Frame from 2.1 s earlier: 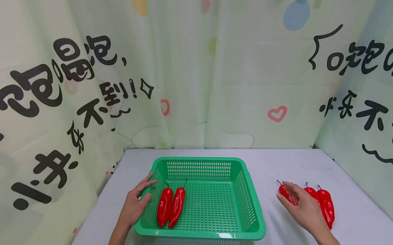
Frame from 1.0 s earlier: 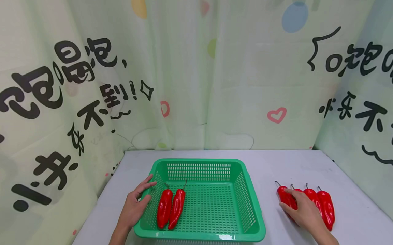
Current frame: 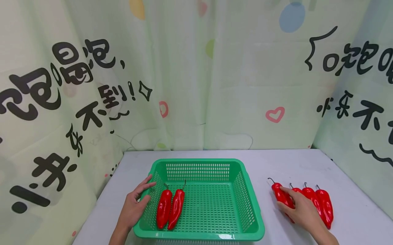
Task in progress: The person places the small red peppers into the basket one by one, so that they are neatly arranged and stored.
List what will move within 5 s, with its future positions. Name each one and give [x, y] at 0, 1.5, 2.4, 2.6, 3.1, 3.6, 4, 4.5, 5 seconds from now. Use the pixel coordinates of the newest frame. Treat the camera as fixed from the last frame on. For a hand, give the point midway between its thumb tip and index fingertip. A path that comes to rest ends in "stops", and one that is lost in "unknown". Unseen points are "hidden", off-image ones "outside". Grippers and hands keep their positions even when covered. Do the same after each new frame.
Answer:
small red pepper: [283, 199] [261, 181] [234, 181] [228, 183] [218, 183] [204, 185] [197, 189] [196, 193] [195, 199]
left hand: [159, 187] [160, 186] [160, 186] [160, 186] [160, 186] [160, 187] [160, 184] [160, 179] [160, 178]
right hand: [282, 195] [262, 175] [234, 176] [228, 177] [219, 178] [204, 180] [198, 184] [196, 190] [196, 195]

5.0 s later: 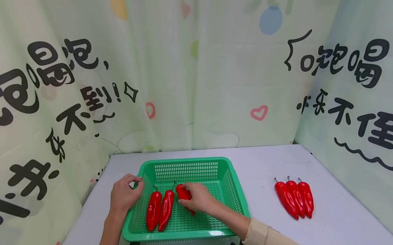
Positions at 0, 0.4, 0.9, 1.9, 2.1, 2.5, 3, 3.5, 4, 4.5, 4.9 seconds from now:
small red pepper: [185, 198] [184, 200] [179, 206] stops
right hand: [186, 194] [185, 197] [184, 198] [205, 180] [210, 180] [219, 179] [229, 177] [241, 177] [251, 178] [261, 178] [269, 180]

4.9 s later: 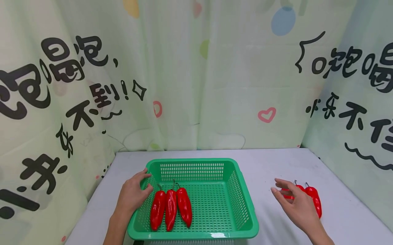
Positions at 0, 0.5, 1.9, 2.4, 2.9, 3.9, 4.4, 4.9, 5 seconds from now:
small red pepper: [288, 195] [288, 195] [292, 201] [291, 201] [288, 203] [284, 196] [277, 192] [268, 188] [266, 187]
right hand: [276, 183] [282, 186] [289, 192] [288, 196] [288, 198] [285, 190] [279, 185] [270, 182] [268, 181]

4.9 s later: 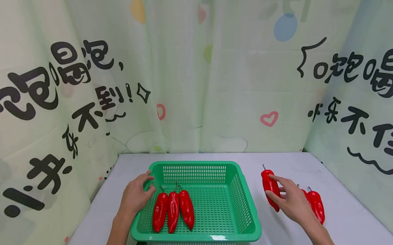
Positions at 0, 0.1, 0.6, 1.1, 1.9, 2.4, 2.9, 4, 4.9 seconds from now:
small red pepper: [271, 189] [269, 188] [262, 184] [252, 181] [236, 182] [228, 185] [221, 189] [208, 196] [202, 203]
right hand: [272, 185] [270, 184] [263, 181] [254, 178] [239, 177] [230, 180] [222, 183] [209, 191] [202, 198]

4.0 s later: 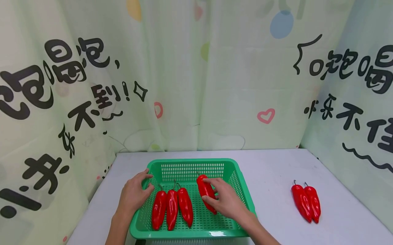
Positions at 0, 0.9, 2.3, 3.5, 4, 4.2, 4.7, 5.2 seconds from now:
small red pepper: [207, 193] [201, 200] [197, 209] stops
right hand: [208, 188] [201, 196] [207, 193] [231, 186] [243, 183] [246, 184] [255, 184] [264, 186]

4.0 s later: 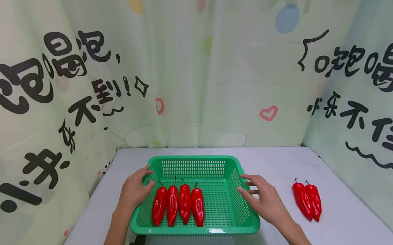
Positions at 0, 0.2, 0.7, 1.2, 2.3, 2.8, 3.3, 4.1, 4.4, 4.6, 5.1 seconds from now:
right hand: [244, 181] [247, 182] [256, 183] [265, 184] [279, 184] [287, 184] [292, 183] [298, 185] [299, 187] stops

